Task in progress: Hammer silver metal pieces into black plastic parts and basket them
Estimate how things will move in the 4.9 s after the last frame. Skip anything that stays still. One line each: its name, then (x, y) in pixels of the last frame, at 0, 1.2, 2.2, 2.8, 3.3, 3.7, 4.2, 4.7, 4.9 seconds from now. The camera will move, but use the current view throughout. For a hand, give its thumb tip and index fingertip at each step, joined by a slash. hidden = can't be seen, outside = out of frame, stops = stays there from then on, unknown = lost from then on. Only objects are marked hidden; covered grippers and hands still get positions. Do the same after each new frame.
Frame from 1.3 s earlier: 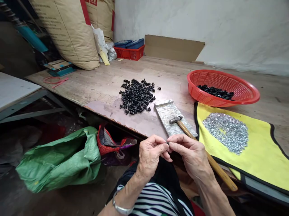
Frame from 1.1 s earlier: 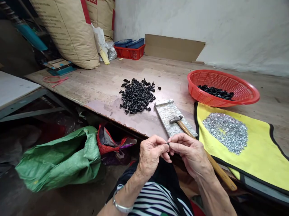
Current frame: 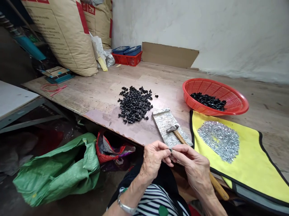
wooden-handled hammer: (186, 144) (188, 150) (190, 144) (186, 145) (186, 147) (185, 149) (188, 155) stops
small black plastic part: (171, 151) (161, 134) (161, 133) (161, 133) (159, 133) (163, 145) (168, 154) hidden hidden
left hand: (173, 151)/(170, 151) (161, 136)/(160, 135) (163, 135)/(160, 135) (163, 135)/(159, 135) (163, 135)/(158, 135) (164, 146)/(159, 147) (168, 156)/(165, 153) (153, 136)/(154, 139) (149, 120)/(149, 121)
right hand: (172, 150)/(174, 150) (182, 152)/(184, 157) (185, 151)/(185, 140) (183, 152)/(182, 141) (181, 147)/(181, 141) (185, 148)/(182, 148) (173, 150)/(173, 155) (226, 108)/(225, 107) (213, 139)/(212, 139)

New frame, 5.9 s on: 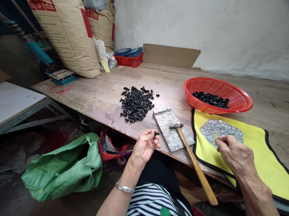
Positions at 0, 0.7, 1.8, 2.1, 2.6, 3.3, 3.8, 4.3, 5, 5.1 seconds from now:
wooden-handled hammer: (191, 154) (191, 154) (191, 154) (191, 154) (188, 155) (185, 147) (179, 145) (192, 140) (188, 143) (177, 143)
small black plastic part: (157, 134) (163, 142) (168, 147) (171, 144) (163, 132) stops
left hand: (155, 131)/(156, 131) (163, 141)/(161, 141) (170, 146)/(167, 149) (173, 144)/(170, 145) (165, 132)/(161, 133) stops
right hand: (214, 140)/(213, 143) (165, 143)/(166, 144) (169, 147)/(173, 147) (173, 144)/(175, 144) (181, 146)/(186, 147) (183, 148)/(183, 150) (183, 148)/(182, 147) (188, 148)/(188, 137) (184, 150)/(184, 138) (182, 151)/(182, 139)

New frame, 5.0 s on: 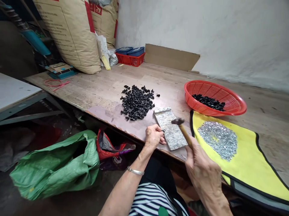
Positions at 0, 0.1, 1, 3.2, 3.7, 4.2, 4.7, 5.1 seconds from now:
wooden-handled hammer: (189, 142) (178, 142) (184, 131) stops
small black plastic part: (163, 131) (163, 130) (167, 145) hidden hidden hidden hidden hidden
small black plastic part: hidden hidden hidden hidden (150, 128) (168, 136) stops
left hand: (165, 132)/(162, 132) (165, 132)/(161, 132) (168, 146)/(164, 147) (144, 127)/(144, 122) (149, 130)/(151, 130) (168, 130)/(166, 135) (173, 136)/(170, 136) (172, 141)/(167, 138)
right hand: (185, 148)/(185, 137) (183, 150)/(183, 138) (175, 144)/(169, 145) (214, 151)/(214, 151) (220, 147)/(221, 149) (180, 143)/(180, 145) (172, 137)/(173, 138) (172, 138)/(173, 139)

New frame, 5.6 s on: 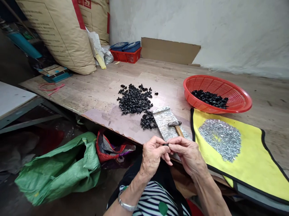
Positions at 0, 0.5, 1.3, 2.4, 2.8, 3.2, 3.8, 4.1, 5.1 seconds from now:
wooden-handled hammer: (181, 134) (181, 134) (188, 155) (181, 146) (192, 147) (185, 148) (186, 148) (182, 145) (180, 141)
small black plastic part: (166, 145) (167, 147) (161, 135) (160, 134) (160, 134) (160, 134) (159, 134) (162, 144) (162, 158)
left hand: (169, 147)/(166, 146) (171, 150)/(168, 147) (163, 136)/(160, 135) (163, 136)/(159, 135) (162, 136)/(159, 136) (162, 135)/(159, 136) (161, 136)/(159, 136) (162, 147)/(160, 147) (162, 157)/(160, 157)
right hand: (169, 146)/(170, 145) (170, 148)/(173, 148) (180, 151)/(187, 152) (182, 152)/(181, 146) (185, 154)/(185, 142) (184, 155)/(184, 143) (181, 149)/(182, 140) (182, 149)/(180, 147) (164, 163)/(163, 157)

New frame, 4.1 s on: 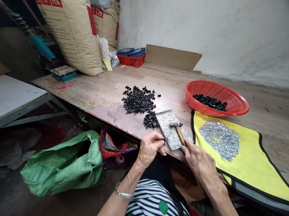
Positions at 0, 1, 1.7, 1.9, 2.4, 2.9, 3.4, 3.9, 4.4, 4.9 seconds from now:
wooden-handled hammer: (184, 143) (183, 136) stops
small black plastic part: (165, 139) (166, 150) (169, 151) hidden hidden hidden hidden hidden hidden hidden
small black plastic part: hidden hidden hidden hidden hidden (156, 124) (174, 141) (173, 144) (171, 147) (173, 150)
left hand: (165, 141)/(163, 142) (165, 150)/(163, 150) (170, 154)/(168, 155) (168, 151)/(165, 146) (159, 130)/(160, 126) (157, 123)/(157, 124) (175, 140)/(172, 139) (174, 145)/(172, 144) (172, 148)/(172, 147) (174, 151)/(172, 151)
right hand: (184, 146)/(181, 145) (168, 154)/(166, 149) (168, 150)/(169, 157) (191, 129)/(190, 133) (217, 147)/(217, 145) (227, 147)/(224, 150) (182, 144)/(181, 148) (175, 145)/(175, 145) (173, 147)/(175, 147) (174, 150)/(177, 150)

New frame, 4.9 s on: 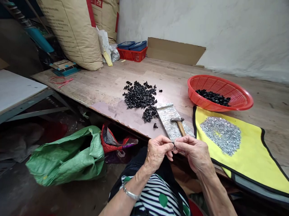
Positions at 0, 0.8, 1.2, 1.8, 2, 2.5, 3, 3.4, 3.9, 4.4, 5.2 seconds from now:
wooden-handled hammer: (183, 132) (183, 132) (187, 149) (185, 142) (190, 141) (182, 141) (187, 142) (188, 148) (183, 132) stops
small black plastic part: (174, 143) (175, 140) (166, 130) (165, 128) (165, 128) (164, 128) (163, 126) (150, 122) (142, 126) (152, 129) (172, 137)
small silver metal piece: hidden (176, 142) (167, 130) (166, 128) (166, 128) (165, 128) hidden hidden hidden hidden hidden
left hand: (174, 144)/(172, 144) (175, 140)/(172, 140) (168, 129)/(164, 130) (168, 127)/(164, 128) (168, 127)/(163, 128) (166, 129)/(163, 127) (165, 129)/(161, 126) (148, 121)/(145, 121) (141, 121)/(139, 121) (143, 125)/(143, 126) (175, 138)/(171, 138)
right hand: (174, 143)/(178, 143) (180, 139)/(179, 141) (180, 141)/(188, 142) (186, 146)/(184, 146) (187, 146)/(186, 140) (185, 145)/(183, 142) (184, 140)/(185, 133) (176, 130)/(176, 132) (162, 130)/(161, 132) (165, 131)/(161, 132) (174, 137)/(173, 138)

